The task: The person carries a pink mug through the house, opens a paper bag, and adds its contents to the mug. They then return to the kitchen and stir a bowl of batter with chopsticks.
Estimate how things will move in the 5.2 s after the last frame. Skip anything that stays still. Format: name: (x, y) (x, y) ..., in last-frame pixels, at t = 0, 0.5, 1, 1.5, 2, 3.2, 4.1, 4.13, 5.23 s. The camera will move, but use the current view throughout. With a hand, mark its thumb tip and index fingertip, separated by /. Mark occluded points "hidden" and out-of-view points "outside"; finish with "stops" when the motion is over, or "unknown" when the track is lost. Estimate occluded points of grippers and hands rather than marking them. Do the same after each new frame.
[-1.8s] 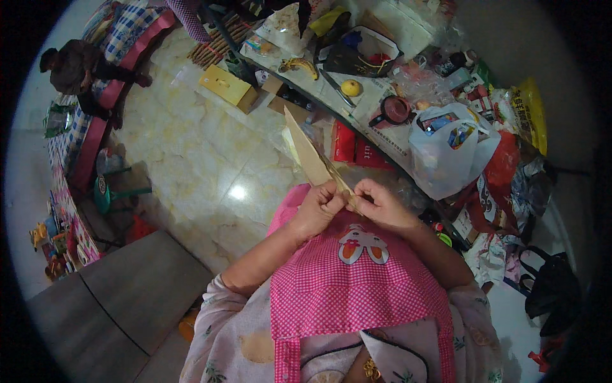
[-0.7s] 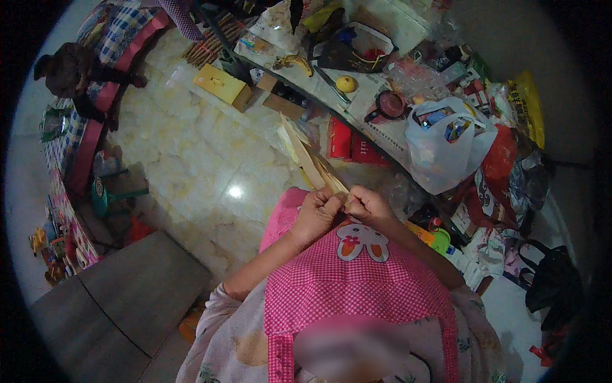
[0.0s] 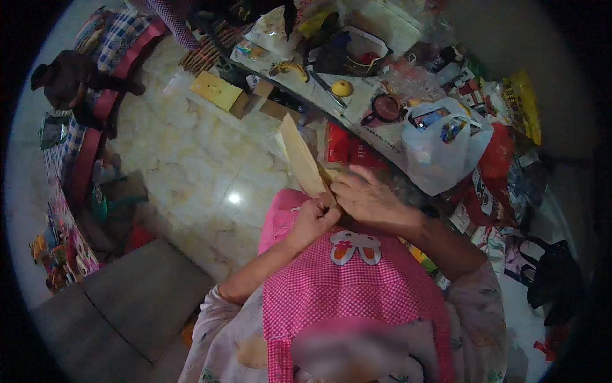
brown paper bag: (308, 165) (359, 168) (357, 173) (343, 170) (344, 167) (344, 164) (346, 169) (347, 171) (342, 166)
clump of dried herbs: hidden hidden hidden (351, 171) (355, 174) (370, 162) (413, 104) (410, 102) (389, 106)
left hand: (338, 211)/(329, 217) (335, 221)/(329, 224) (335, 218)/(333, 224) (327, 204)/(331, 213) (333, 203)/(334, 213) (338, 207)/(334, 215) (337, 210)/(340, 217) (336, 210)/(340, 218) (336, 203)/(343, 206)
right hand: (348, 206)/(342, 199) (355, 189)/(355, 185) (333, 195)/(328, 186) (363, 170)/(350, 155) (364, 172)/(355, 161) (378, 154)/(372, 141) (420, 103)/(419, 97) (418, 101)/(418, 96) (396, 108)/(393, 100)

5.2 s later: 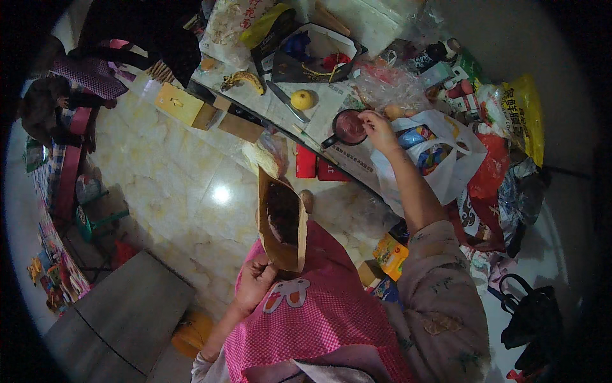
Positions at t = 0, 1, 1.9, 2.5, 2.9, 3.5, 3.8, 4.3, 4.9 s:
brown paper bag: (282, 220) (256, 222) (281, 246) (281, 248) (279, 254) (275, 248) (270, 248) (259, 258) (272, 251)
left hand: (274, 264)/(282, 266) (259, 266)/(253, 261) (260, 272)/(258, 267) (251, 272)/(253, 265) (259, 277)/(261, 273) (241, 272)/(243, 266) (253, 283)/(254, 277) (251, 282)/(252, 276) (258, 283)/(262, 275)
right hand: (365, 126)/(360, 118) (282, 261)/(281, 255) (299, 272)/(298, 268) (300, 272)/(299, 266) (291, 275)/(290, 268) (297, 263)/(294, 256) (280, 274)/(276, 263) (271, 276)/(268, 265) (287, 275)/(287, 271)

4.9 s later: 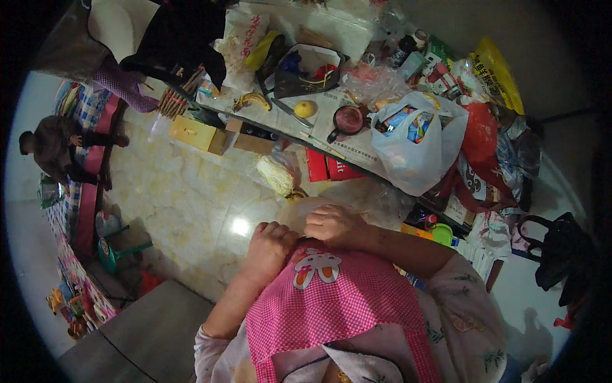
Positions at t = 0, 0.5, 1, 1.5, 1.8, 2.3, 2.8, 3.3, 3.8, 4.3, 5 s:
brown paper bag: (300, 215) (306, 210) (314, 205) (315, 202) (310, 202) (316, 205) (317, 201) (312, 208) (308, 209) stops
left hand: (291, 247)/(294, 239) (274, 238)/(279, 229) (307, 227)/(314, 217) (301, 232)/(305, 222) (304, 227)/(303, 218) (311, 229)/(314, 219) (320, 225)/(321, 218) (303, 229)/(303, 221) (298, 233)/(297, 226) (289, 234)/(291, 225) (278, 235)/(280, 228)
right hand: (316, 236)/(315, 232) (339, 211)/(339, 206) (329, 218)/(327, 213) (338, 213)/(339, 207) (329, 216)/(329, 211) (333, 221)/(335, 218) (334, 222)/(335, 217) (331, 222)/(332, 218) (330, 226)/(331, 222) (334, 226)/(333, 222) (338, 228)/(338, 223)

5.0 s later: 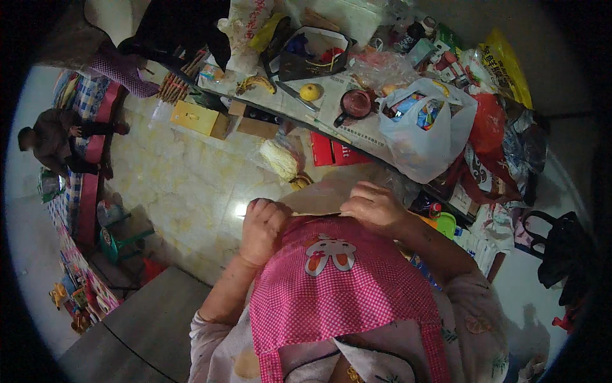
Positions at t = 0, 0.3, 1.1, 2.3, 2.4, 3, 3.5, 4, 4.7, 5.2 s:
brown paper bag: (316, 198) (314, 199) (317, 198) (305, 195) (297, 192) (324, 77) (360, 54) stops
pink mug with black handle: (357, 103) (357, 103) (357, 103) (357, 103) (357, 103) (357, 103) (357, 103) (356, 128) (410, 83) (403, 42)
left hand: (284, 221)/(287, 214) (280, 226)/(283, 218) (265, 223)/(267, 215) (241, 221)/(243, 217) (231, 217)/(234, 212) (275, 82)/(272, 79) (307, 177)/(307, 171) (303, 232)/(303, 229) (287, 281)/(286, 278) (315, 236)/(315, 233)
right hand: (347, 215)/(347, 210) (351, 213)/(351, 209) (353, 214)/(354, 209) (350, 199)/(347, 195) (346, 183)/(342, 178) (383, 61)/(382, 55) (392, 110)/(393, 106) (334, 130)/(335, 135) (399, 95)/(402, 102) (390, 60)/(392, 59)

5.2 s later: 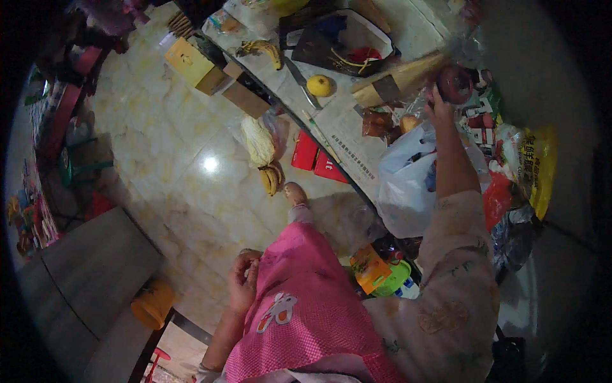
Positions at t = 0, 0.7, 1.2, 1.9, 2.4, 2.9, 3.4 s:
pink mug with black handle: (455, 84) (335, 183) (244, 212) (252, 227) (233, 239) (225, 231) (228, 257)
clump of dried herbs: hidden hidden hidden hidden hidden (239, 197) (241, 223)
white plastic bag of snacks: (426, 178) (426, 178) (426, 178) (433, 182) (446, 203) (452, 218) (469, 178)
left hand: (256, 263)/(256, 260) (316, 244)/(305, 224) (269, 249)/(280, 241) (272, 263)/(276, 259) (257, 271)/(260, 270) (249, 266)/(253, 263) (257, 284)/(261, 281)
right hand: (429, 94)/(431, 93) (335, 213)/(338, 199) (390, 198)/(396, 174) (453, 184)/(454, 165) (504, 220)/(503, 215) (522, 219)/(520, 218) (522, 169)/(522, 165)

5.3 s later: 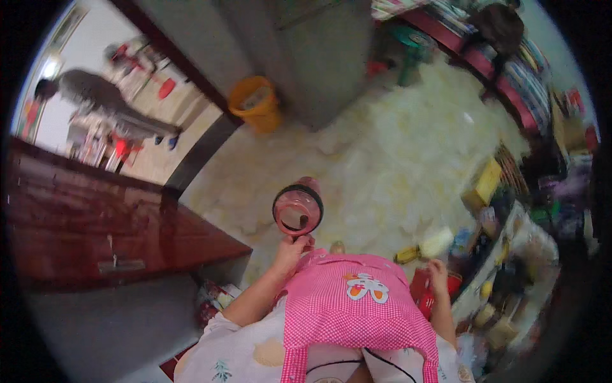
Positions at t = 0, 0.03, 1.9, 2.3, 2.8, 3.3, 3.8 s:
pink mug with black handle: (298, 207) (291, 205) (138, 96) (129, 105) (104, 139) (85, 187) (75, 209)
clump of dried herbs: hidden hidden hidden (129, 104) (104, 138) (86, 188) (77, 209)
left hand: (303, 238)/(306, 239) (300, 234)/(303, 235) (139, 101)/(142, 102) (127, 114)/(128, 113) (104, 145)/(104, 146) (87, 187)/(88, 189) (78, 212)/(79, 213)
right hand: (432, 267)/(431, 264) (420, 256)/(420, 252) (172, 20)/(172, 13) (164, 95)/(166, 94) (118, 125)/(118, 126) (85, 180)/(83, 184) (75, 207)/(71, 207)

